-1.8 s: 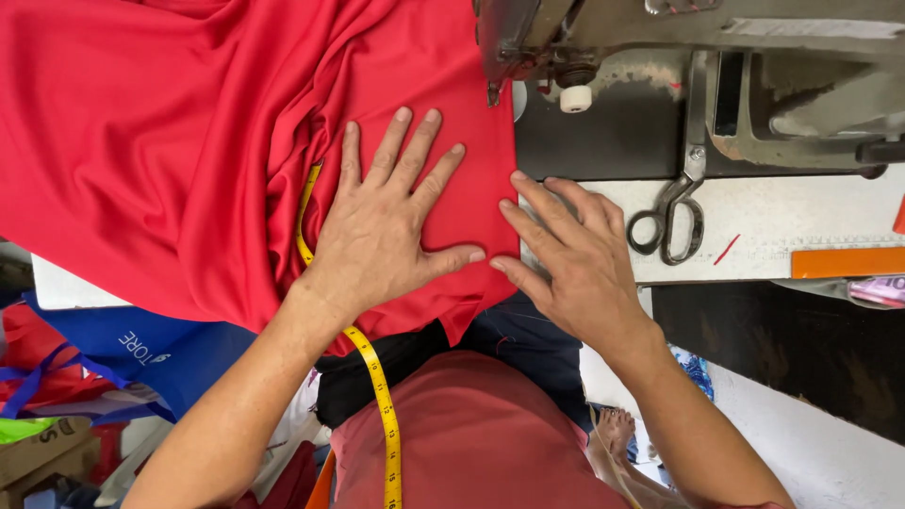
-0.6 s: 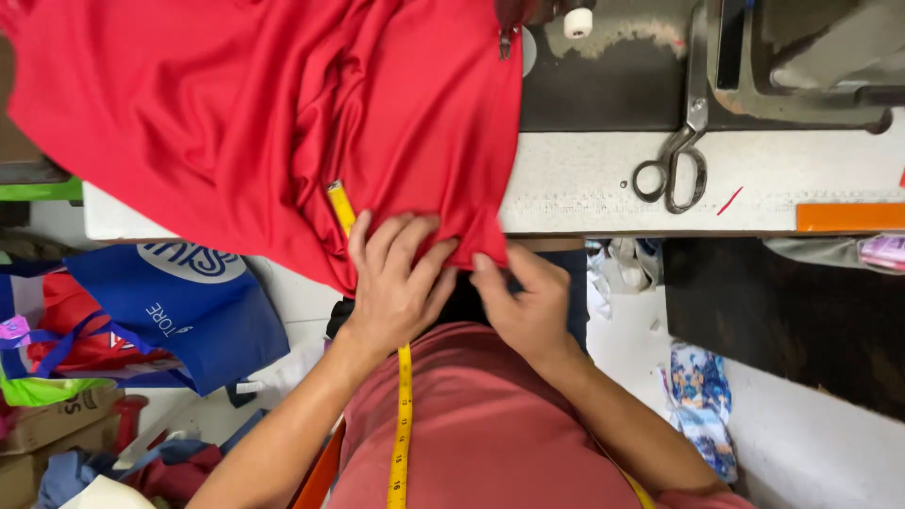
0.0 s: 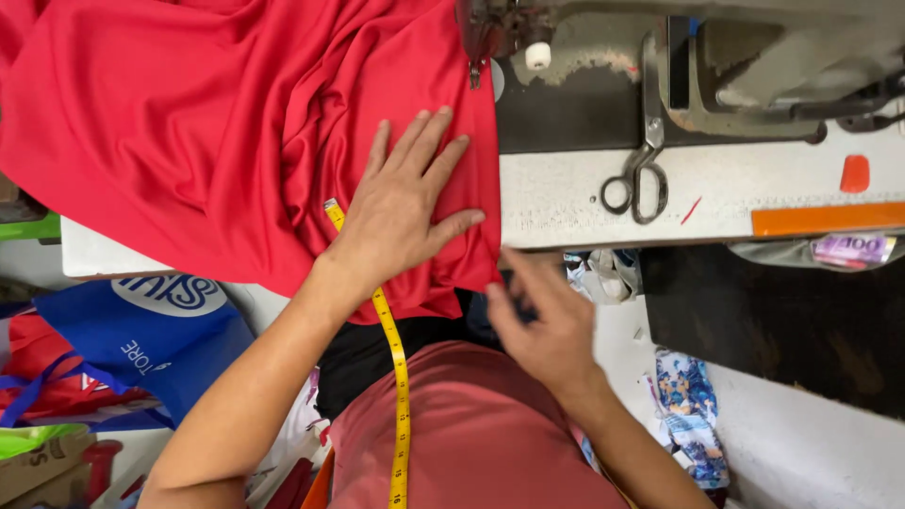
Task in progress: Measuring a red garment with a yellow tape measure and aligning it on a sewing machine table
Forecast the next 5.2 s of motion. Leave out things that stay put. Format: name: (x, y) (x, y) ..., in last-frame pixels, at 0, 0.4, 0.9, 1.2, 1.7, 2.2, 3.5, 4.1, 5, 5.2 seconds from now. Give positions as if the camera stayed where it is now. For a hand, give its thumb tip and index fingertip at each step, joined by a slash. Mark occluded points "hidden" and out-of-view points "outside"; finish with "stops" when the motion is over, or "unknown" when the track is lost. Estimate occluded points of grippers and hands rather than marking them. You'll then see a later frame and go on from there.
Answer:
red polo shirt: (269, 141) (273, 127) (281, 113) (280, 113) (269, 117) (275, 142) (280, 116) (284, 112) (268, 140) (272, 124)
yellow tape measure: (397, 353) (397, 353) (397, 353) (397, 353) (397, 353) (397, 353) (397, 353) (397, 353) (435, 339) (415, 319)
left hand: (483, 215)/(464, 141) (474, 208)/(449, 134) (473, 182)/(450, 108) (472, 161)/(446, 90) (444, 271)/(415, 243) (377, 295)/(386, 282) (486, 216)/(462, 140) (475, 184)/(465, 135) (390, 215)/(377, 223) (421, 197)/(441, 189)
right hand: (492, 285)/(501, 250) (480, 208)/(488, 158) (480, 182)/(491, 131) (476, 159)/(486, 108) (487, 205)/(512, 172) (501, 214)/(511, 225) (487, 220)/(486, 210) (488, 191)/(485, 181) (492, 211)/(482, 195) (497, 208)/(483, 191)

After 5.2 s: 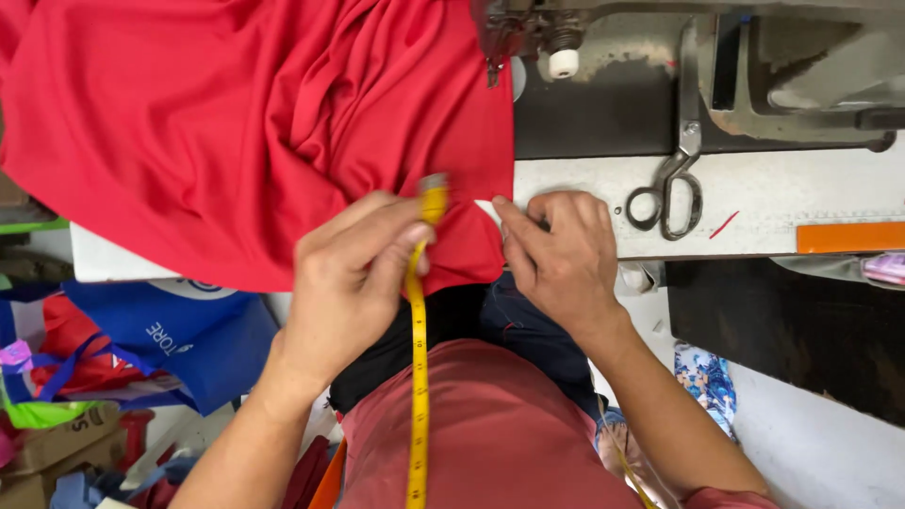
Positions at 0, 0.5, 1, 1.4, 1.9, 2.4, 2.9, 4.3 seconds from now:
red polo shirt: (269, 134) (280, 115) (286, 117) (292, 118) (297, 122) (283, 132) (275, 121) (263, 89)
yellow tape measure: (420, 339) (420, 310) (421, 309) (420, 312) (418, 313) (420, 316) (416, 322) (416, 322)
left hand: (424, 224)/(446, 216) (470, 169)/(482, 160) (474, 169)/(487, 159) (474, 177)/(479, 175) (475, 179)/(479, 180) (453, 180)/(461, 179) (453, 218)/(480, 189) (454, 135)/(484, 106)
right hand: (510, 222)/(496, 203) (514, 222)/(506, 193) (491, 219)/(490, 189) (491, 220)/(487, 188) (493, 219)/(486, 187) (492, 221)/(488, 189) (490, 223)/(483, 189) (489, 148)/(491, 102)

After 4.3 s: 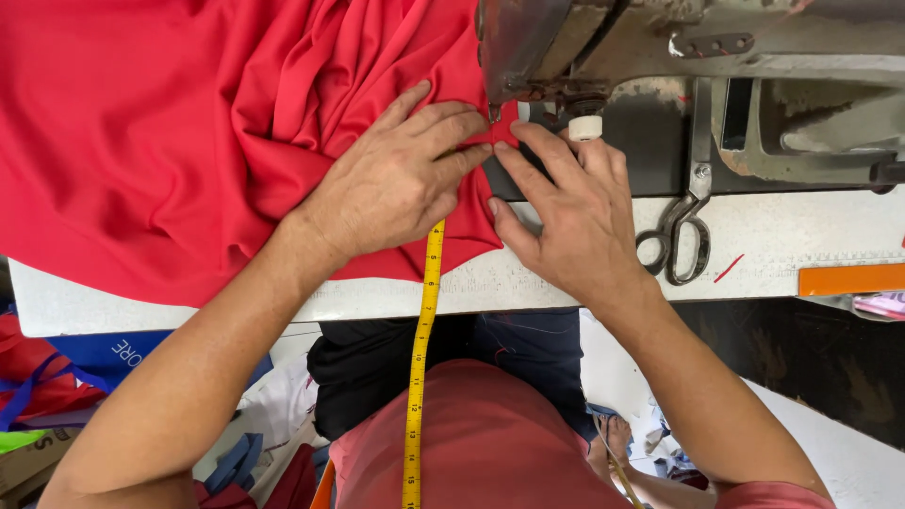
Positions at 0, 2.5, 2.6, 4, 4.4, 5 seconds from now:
red polo shirt: (240, 134) (202, 117) (205, 119) (238, 159) (235, 146) (252, 153)
yellow tape measure: (419, 361) (419, 361) (419, 361) (464, 428) (462, 437) (462, 437)
left hand: (457, 179)/(490, 149) (503, 160)/(493, 55) (488, 179)/(481, 87) (397, 233)/(399, 188) (390, 129)/(400, 126) (210, 337)/(222, 361)

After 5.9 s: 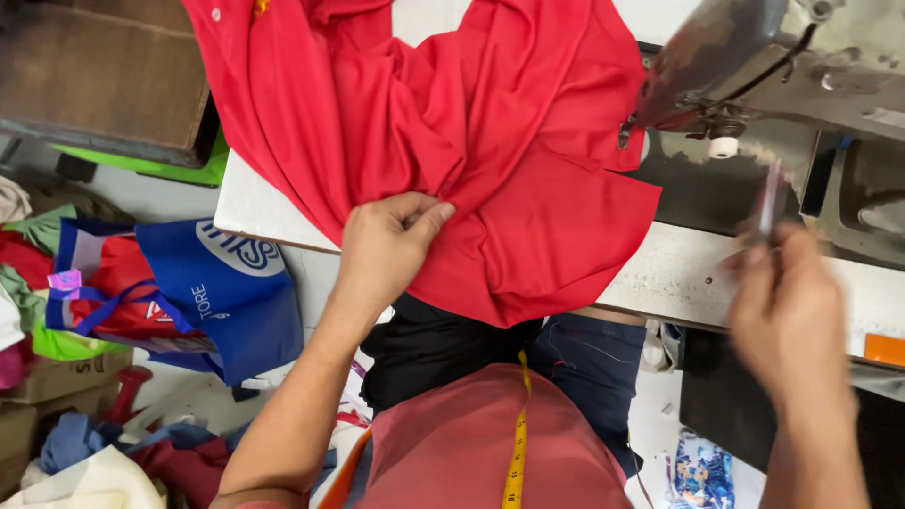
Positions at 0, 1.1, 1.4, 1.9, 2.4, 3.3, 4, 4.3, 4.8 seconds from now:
red polo shirt: (431, 141) (425, 160) (418, 165) (425, 168) (471, 141) (434, 126) (434, 124) (439, 114) (452, 107)
large metal scissors: (764, 233) (574, 314) (569, 311) (563, 310) (786, 286) (831, 266) stops
left hand: (452, 213)/(442, 224) (471, 277)/(477, 284) (473, 280)/(480, 286) (480, 283)/(484, 289) (388, 31)/(384, 19) (601, 154)/(616, 107) (663, 197)/(614, 186) (614, 179)/(599, 177) (626, 161)/(623, 140)
right hand: (752, 249)/(744, 242) (528, 303)/(535, 302) (522, 303)/(534, 299) (506, 299)/(520, 289) (735, 241)/(734, 211) (548, 317)/(523, 332) (558, 333)/(589, 269) (579, 329)/(596, 274) (610, 224)/(633, 178)

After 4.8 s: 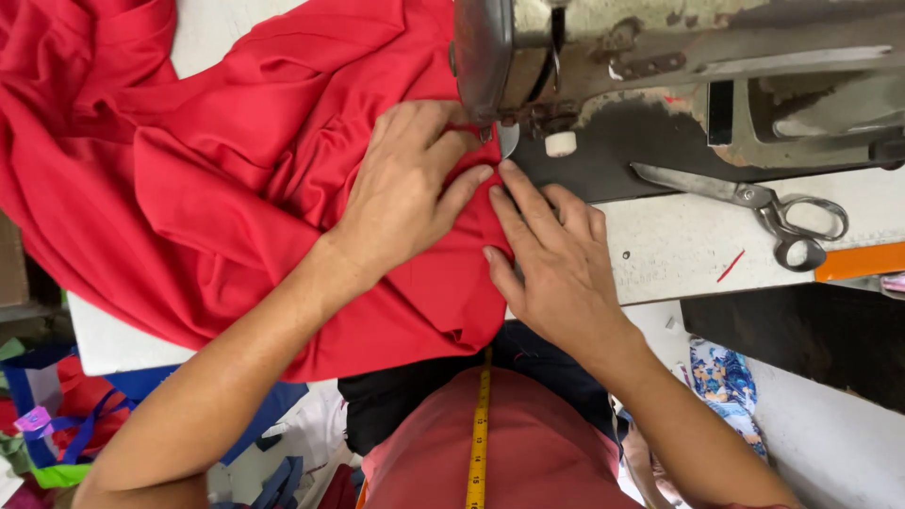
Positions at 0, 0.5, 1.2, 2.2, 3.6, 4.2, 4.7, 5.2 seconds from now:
red polo shirt: (247, 191) (254, 176) (265, 171) (262, 183) (258, 162) (254, 163) (262, 160) (253, 169)
left hand: (482, 170)/(472, 146) (466, 161)/(466, 110) (469, 167)/(468, 154) (480, 157)/(455, 161) (466, 154)/(450, 159) (448, 171)/(454, 151) (453, 182)/(473, 150) (469, 136)/(464, 85)
right hand: (489, 246)/(494, 189) (483, 243)/(485, 178) (465, 282)/(477, 227) (508, 264)/(519, 239) (466, 233)/(482, 172) stops

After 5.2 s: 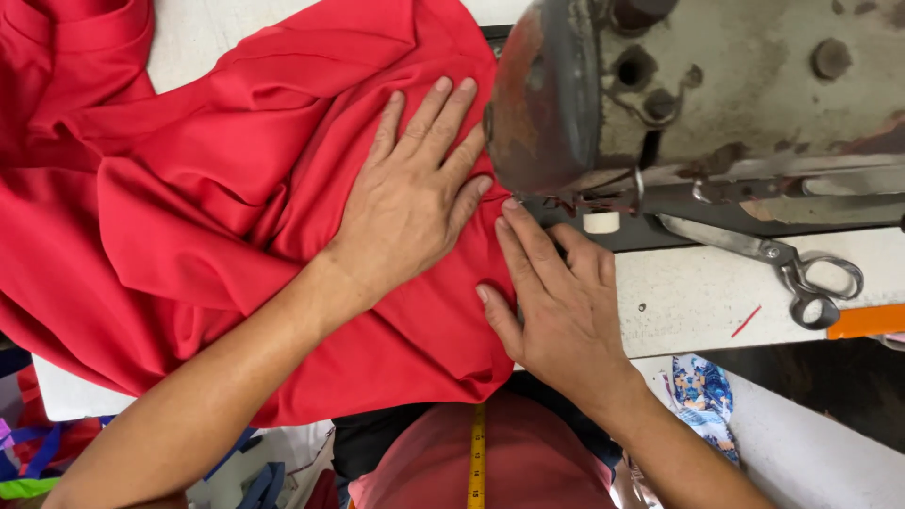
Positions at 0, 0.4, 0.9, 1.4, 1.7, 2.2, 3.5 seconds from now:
left hand: (490, 179)/(486, 122) (445, 191)/(450, 138) (406, 210)/(419, 159) (466, 241)/(481, 200) (465, 239)/(475, 197) (464, 241)/(477, 199) (510, 231)/(502, 120)
right hand: (482, 284)/(502, 220) (484, 288)/(502, 221) (481, 290)/(501, 219) (480, 286)/(497, 220) (481, 284)/(498, 218) (481, 287)/(498, 218) (487, 273)/(508, 200)

